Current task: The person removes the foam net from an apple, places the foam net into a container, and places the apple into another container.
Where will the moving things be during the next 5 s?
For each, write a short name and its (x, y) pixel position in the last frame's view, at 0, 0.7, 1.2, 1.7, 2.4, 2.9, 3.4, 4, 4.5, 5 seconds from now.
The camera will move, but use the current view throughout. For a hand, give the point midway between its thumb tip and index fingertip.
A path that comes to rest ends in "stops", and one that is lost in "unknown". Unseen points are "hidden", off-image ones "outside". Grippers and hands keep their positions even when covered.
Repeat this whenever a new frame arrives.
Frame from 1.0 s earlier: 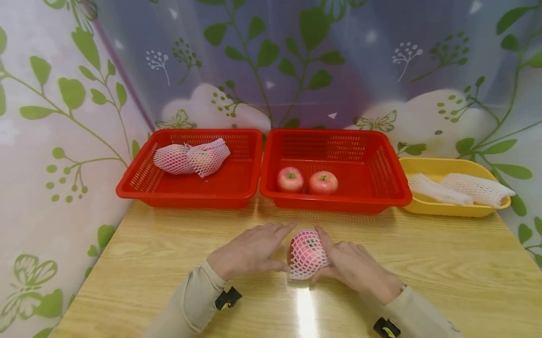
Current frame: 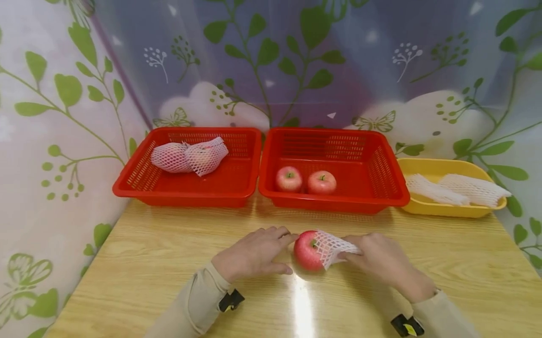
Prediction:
red apple: (311, 251) (311, 251) (311, 251) (314, 252) (317, 251) (322, 181) (314, 150) (306, 160) stops
white foam net: (333, 249) (451, 151) (431, 176) stops
left hand: (294, 248) (296, 245) (300, 244) (316, 251) (318, 244) (323, 182) (315, 152) (309, 156) (309, 154) (293, 140)
right hand: (337, 247) (450, 177) (426, 188) (422, 179) (375, 191) stops

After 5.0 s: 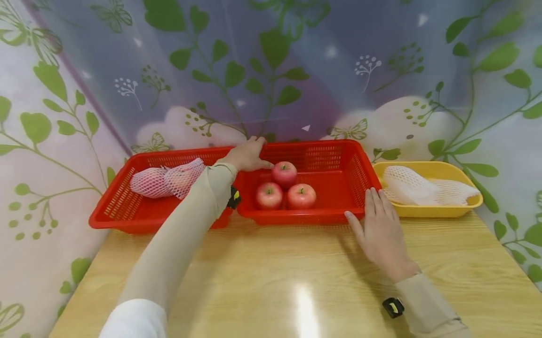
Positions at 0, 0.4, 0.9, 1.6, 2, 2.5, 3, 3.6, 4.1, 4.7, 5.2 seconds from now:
red-yellow apple: (181, 180) (181, 180) (181, 180) (185, 182) (190, 178) (189, 180) (193, 164) (227, 166) (286, 239) (308, 275) (296, 270)
white foam net: (185, 177) (185, 177) (185, 177) (189, 176) (194, 174) (194, 175) (200, 159) (234, 162) (292, 238) (314, 276) (294, 272)
left hand: (270, 156) (232, 157) (204, 167) (197, 167) (196, 173) (194, 178) (200, 163) (230, 168) (282, 238) (307, 269) (293, 258)
right hand: (353, 200) (350, 201) (281, 207) (216, 224) stops

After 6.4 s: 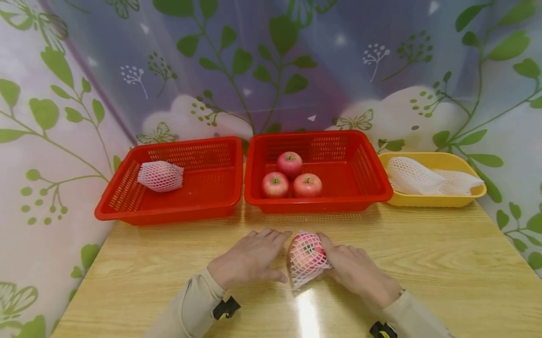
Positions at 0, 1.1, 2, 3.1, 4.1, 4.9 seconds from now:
red-yellow apple: (307, 253) (304, 256) (301, 257) (296, 261) (298, 262) (307, 237)
white foam net: (307, 259) (315, 259) (314, 259) (340, 232) (406, 178) (418, 176)
left hand: (288, 250) (288, 251) (290, 252) (286, 250) (299, 257) (312, 235)
right hand: (316, 249) (326, 258) (328, 254) (345, 226) (396, 179) (356, 200)

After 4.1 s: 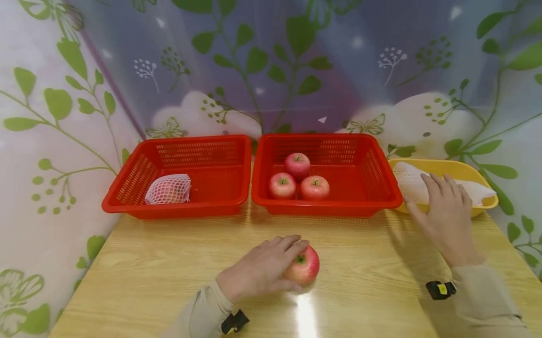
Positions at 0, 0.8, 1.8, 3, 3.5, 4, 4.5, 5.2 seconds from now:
red-yellow apple: (303, 265) (314, 241) (344, 166) (334, 172) stops
left hand: (305, 260) (318, 238) (346, 166) (334, 164) (292, 163) (275, 220) (234, 193) (182, 184)
right hand: (406, 186) (364, 206) (359, 212) (358, 213) (359, 213) (326, 234) (257, 218) unknown

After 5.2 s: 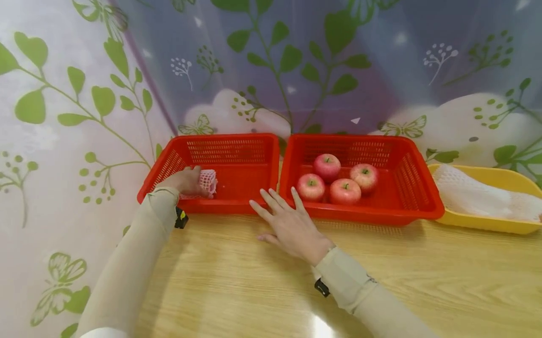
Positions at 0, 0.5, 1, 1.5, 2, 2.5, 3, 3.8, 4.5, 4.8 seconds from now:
red-yellow apple: (202, 183) (204, 180) (248, 165) (325, 254) (339, 273) (330, 275) (335, 277) (337, 272) (347, 272) (344, 274)
white foam net: (207, 182) (208, 179) (250, 163) (329, 254) (341, 275) (329, 277) (331, 279) (333, 273) (345, 273) (340, 274)
left hand: (211, 180) (210, 176) (250, 168) (323, 251) (338, 269) (323, 255) (319, 262) (315, 263) (320, 262) (321, 261)

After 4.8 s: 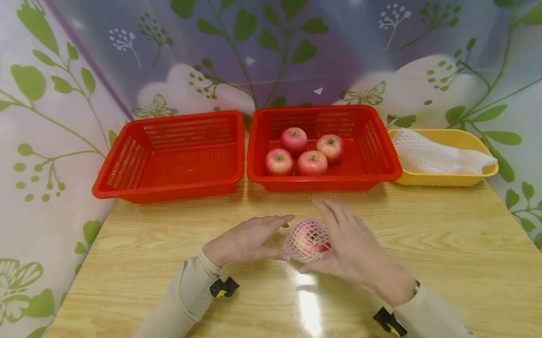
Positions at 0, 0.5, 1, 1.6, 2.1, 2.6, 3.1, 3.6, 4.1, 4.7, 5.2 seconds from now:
red-yellow apple: (311, 239) (312, 239) (309, 239) (307, 237) (310, 236) (311, 236) (313, 234) (310, 236) (310, 237) (327, 245) (331, 253)
white foam net: (308, 240) (309, 241) (309, 242) (310, 239) (315, 237) (313, 237) (319, 237) (319, 238) (325, 241) (353, 242) (346, 242)
left hand: (292, 231) (290, 234) (290, 233) (289, 233) (287, 234) (291, 233) (289, 233) (293, 238) (295, 239) (299, 241) (310, 244)
right hand: (307, 232) (313, 237) (317, 231) (322, 231) (324, 230) (311, 228) (322, 230) (323, 232) (334, 247) (354, 242) (347, 241)

